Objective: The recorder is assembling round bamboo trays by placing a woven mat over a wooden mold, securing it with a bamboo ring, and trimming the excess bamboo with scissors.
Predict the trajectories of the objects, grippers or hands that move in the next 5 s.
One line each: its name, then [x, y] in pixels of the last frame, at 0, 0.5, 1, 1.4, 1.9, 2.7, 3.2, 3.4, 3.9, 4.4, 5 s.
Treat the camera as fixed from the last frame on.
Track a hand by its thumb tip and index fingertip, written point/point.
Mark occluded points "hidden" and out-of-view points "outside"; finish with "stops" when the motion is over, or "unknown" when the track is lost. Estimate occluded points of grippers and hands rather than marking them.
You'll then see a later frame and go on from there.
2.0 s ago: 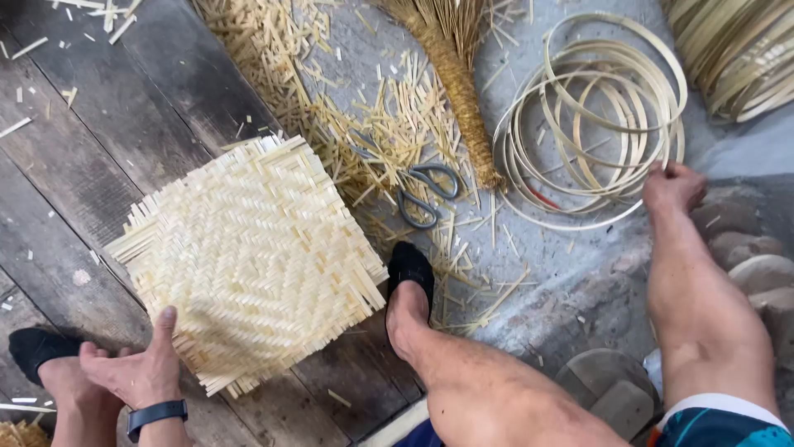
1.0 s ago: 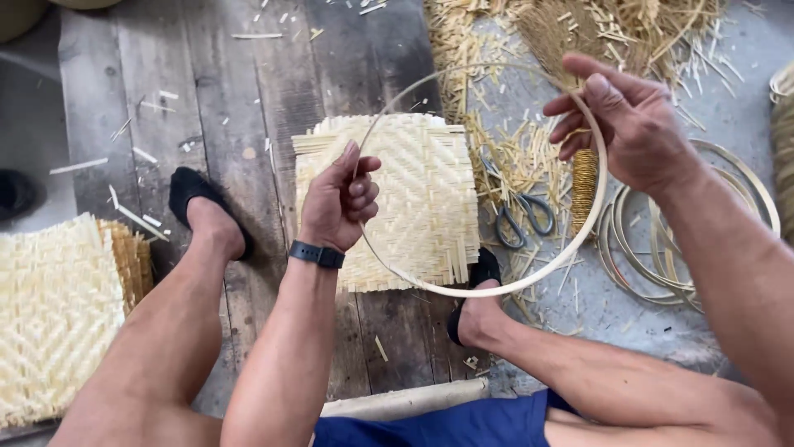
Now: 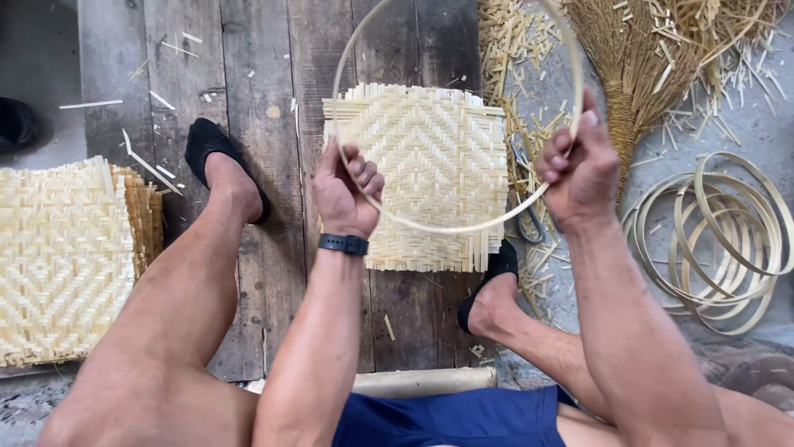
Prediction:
woven bamboo mat: [418, 178] [418, 178] [418, 178] [418, 178] [418, 178] [423, 157] [415, 175] [421, 190] [416, 185] [403, 187] [391, 198]
bamboo ring: [458, 102] [425, 159] [414, 175] [414, 177] [414, 190] [424, 170] [419, 185] [420, 195] [415, 190] [401, 191] [388, 201]
left hand: [332, 141]/[353, 149] [314, 151]/[318, 142] [338, 182]/[328, 167] [338, 180]/[329, 177] [335, 182]/[330, 181] [407, 115]/[396, 79] [416, 112]/[416, 111] [418, 98]/[406, 119] [412, 95]/[400, 116] [346, 113]/[347, 123] [294, 170]/[312, 187]
right hand: [594, 111]/[585, 85] [524, 145]/[524, 122] [488, 177]/[494, 159] [488, 174]/[496, 166] [485, 186]/[494, 178] [388, 249]/[395, 191] [415, 163]/[422, 134] [436, 113]/[439, 124] [471, 125]/[467, 138] [491, 118]/[487, 141] [494, 191]/[494, 193]

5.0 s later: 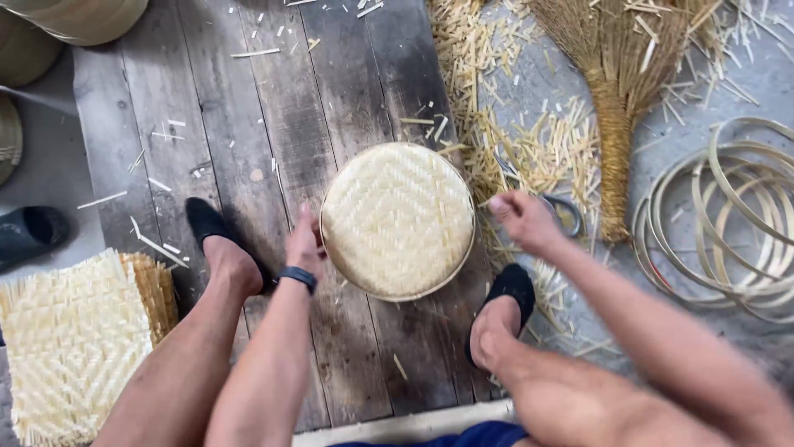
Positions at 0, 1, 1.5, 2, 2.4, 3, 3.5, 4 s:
woven bamboo mat: [397, 220] [422, 229] [419, 224] [413, 226] [412, 227] [408, 232] [411, 229] [408, 225]
bamboo ring: [397, 222] [422, 231] [420, 226] [413, 228] [412, 226] [408, 232] [411, 228] [409, 224]
metal scissors: [546, 205] [546, 205] [537, 224] [494, 217] [486, 190] [506, 202] [502, 198] [502, 193]
left hand: [303, 206]/[323, 218] [358, 192]/[339, 198] [465, 231]/[426, 184] [454, 239]/[430, 188] [451, 248]/[434, 191] [419, 277]/[451, 228] [460, 258]/[426, 214] [443, 273]/[426, 219]
right hand: [495, 203]/[498, 203] [523, 211]/[521, 211] [530, 261]/[536, 250] [498, 230]/[517, 224] [491, 199]/[507, 195] [514, 207]/[524, 201] [516, 215]/[524, 204] [516, 202]/[527, 204]

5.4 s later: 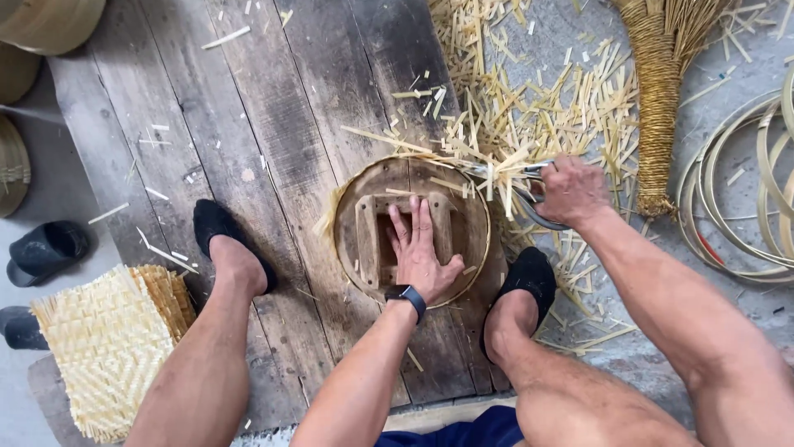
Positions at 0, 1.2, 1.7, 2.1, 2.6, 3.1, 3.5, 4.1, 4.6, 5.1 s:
woven bamboo mat: [412, 231] [414, 241] [414, 246] [418, 245] [415, 245] [412, 251] [419, 253] [421, 254] [426, 258] [432, 253]
bamboo ring: [412, 231] [414, 241] [414, 246] [418, 245] [415, 245] [412, 251] [419, 253] [421, 254] [426, 258] [432, 253]
round wooden mold: [411, 232] [412, 241] [411, 247] [416, 246] [413, 245] [410, 251] [416, 253] [418, 255] [424, 259] [431, 255]
metal scissors: [521, 181] [501, 183] [498, 187] [496, 190] [490, 189] [492, 191] [549, 167] [500, 202] [496, 194] [604, 169]
left hand: [458, 265]/[420, 205] [414, 294]/[446, 239] [460, 271]/[415, 223] [457, 288]/[427, 227] [440, 300]/[432, 236] [419, 310]/[432, 251] [412, 322]/[425, 264] [452, 311]/[429, 253] [446, 325]/[434, 262] [424, 177]/[419, 167]
right hand: [540, 189]/[549, 184] [520, 191]/[535, 182] [528, 192]/[537, 183] [516, 194]/[532, 183] [512, 199]/[524, 179] [511, 197]/[528, 175] [545, 174]/[564, 180] [537, 211]/[543, 201] [529, 201]/[537, 191] [547, 221]/[550, 216]

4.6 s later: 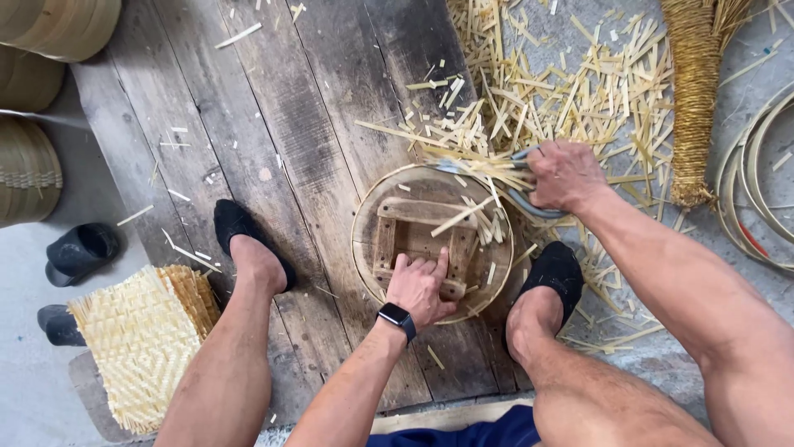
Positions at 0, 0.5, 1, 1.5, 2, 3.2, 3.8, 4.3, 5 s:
woven bamboo mat: [432, 243] [440, 237] [438, 233] [432, 242] [437, 244] [389, 254] [389, 211] [349, 183] [170, 112]
bamboo ring: [432, 243] [440, 237] [438, 233] [432, 242] [437, 244] [396, 252] [389, 211] [349, 183] [170, 112]
round wooden mold: [429, 245] [437, 241] [432, 239] [427, 247] [438, 243] [419, 227] [706, 195] [643, 189] [573, 156]
metal scissors: [502, 174] [608, 143] stops
left hand: [454, 310]/[439, 247] [427, 160]/[421, 149] [456, 161]/[445, 161] [362, 204]/[361, 202] [366, 262]/[366, 260] [403, 303]/[364, 276] [315, 205]/[310, 202] [434, 208]/[426, 180] [226, 201]/[218, 186]
right hand: [537, 180]/[545, 170] [556, 201]/[559, 195] [507, 218]/[513, 221] [498, 246]/[513, 238] [505, 251]/[518, 241] [407, 250]/[420, 209] [720, 213]/[678, 170] [723, 188]/[692, 125] [679, 112]/[646, 94]

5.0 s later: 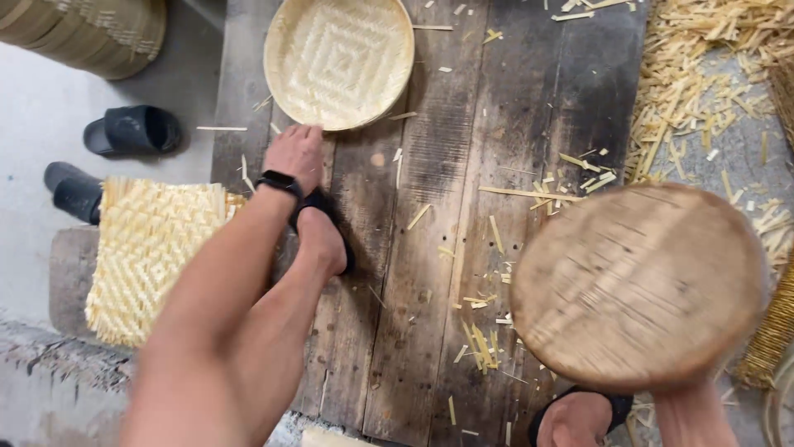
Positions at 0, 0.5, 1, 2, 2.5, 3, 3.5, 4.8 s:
round wooden mold: [638, 286] [582, 282] [551, 261] hidden hidden hidden hidden hidden
woven bamboo mat: [151, 255] [169, 260] [171, 265] [550, 284] [554, 276] [550, 277] [543, 269] [536, 263]
left hand: [315, 156]/[316, 139] [257, 282]/[216, 266] [208, 258]/[211, 270] [461, 273]/[437, 238] [452, 248]/[436, 245] [472, 302]/[451, 302] [448, 265]/[432, 264] [473, 294]/[439, 289]
right hand: [760, 301]/[727, 269] [677, 337]/[635, 309] [593, 328]/[571, 320] [609, 312]/[618, 303] [542, 318]/[574, 284] [554, 308]/[549, 268] [548, 313]/[539, 280] [542, 312]/[534, 276]

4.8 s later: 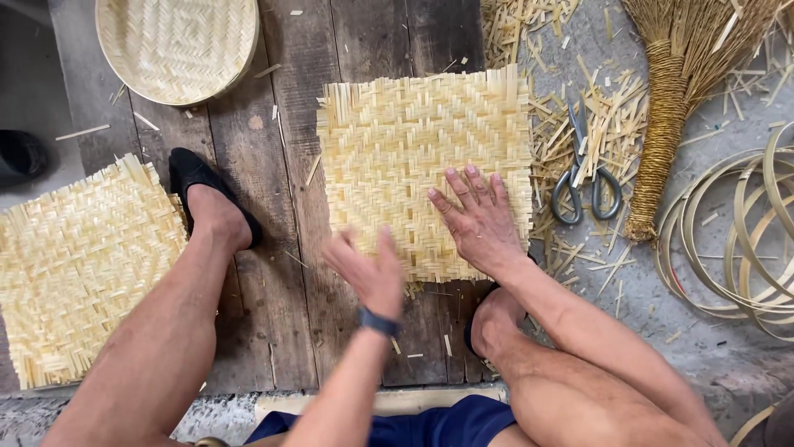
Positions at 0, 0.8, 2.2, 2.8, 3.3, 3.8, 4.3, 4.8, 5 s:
woven bamboo mat: [426, 176] [402, 175] [424, 186] stops
bamboo ring: hidden outside [458, 389] [421, 311] [410, 239] [384, 187] [429, 176] stops
left hand: [387, 228]/[354, 235] [419, 273]/[420, 274] [346, 267]/[389, 325] [307, 249]/[339, 292] [247, 204]/[267, 230] [231, 184]/[259, 180] [341, 189]/[337, 170] [344, 183]/[337, 173] [344, 187]/[336, 180]
right hand: [451, 222]/[431, 191] [670, 171]/[696, 152] [386, 328]/[414, 302] [427, 223]/[437, 207] [535, 156]/[513, 143] [522, 178]/[517, 158] [516, 177]/[523, 155] [520, 183]/[525, 173] [514, 183]/[522, 172]

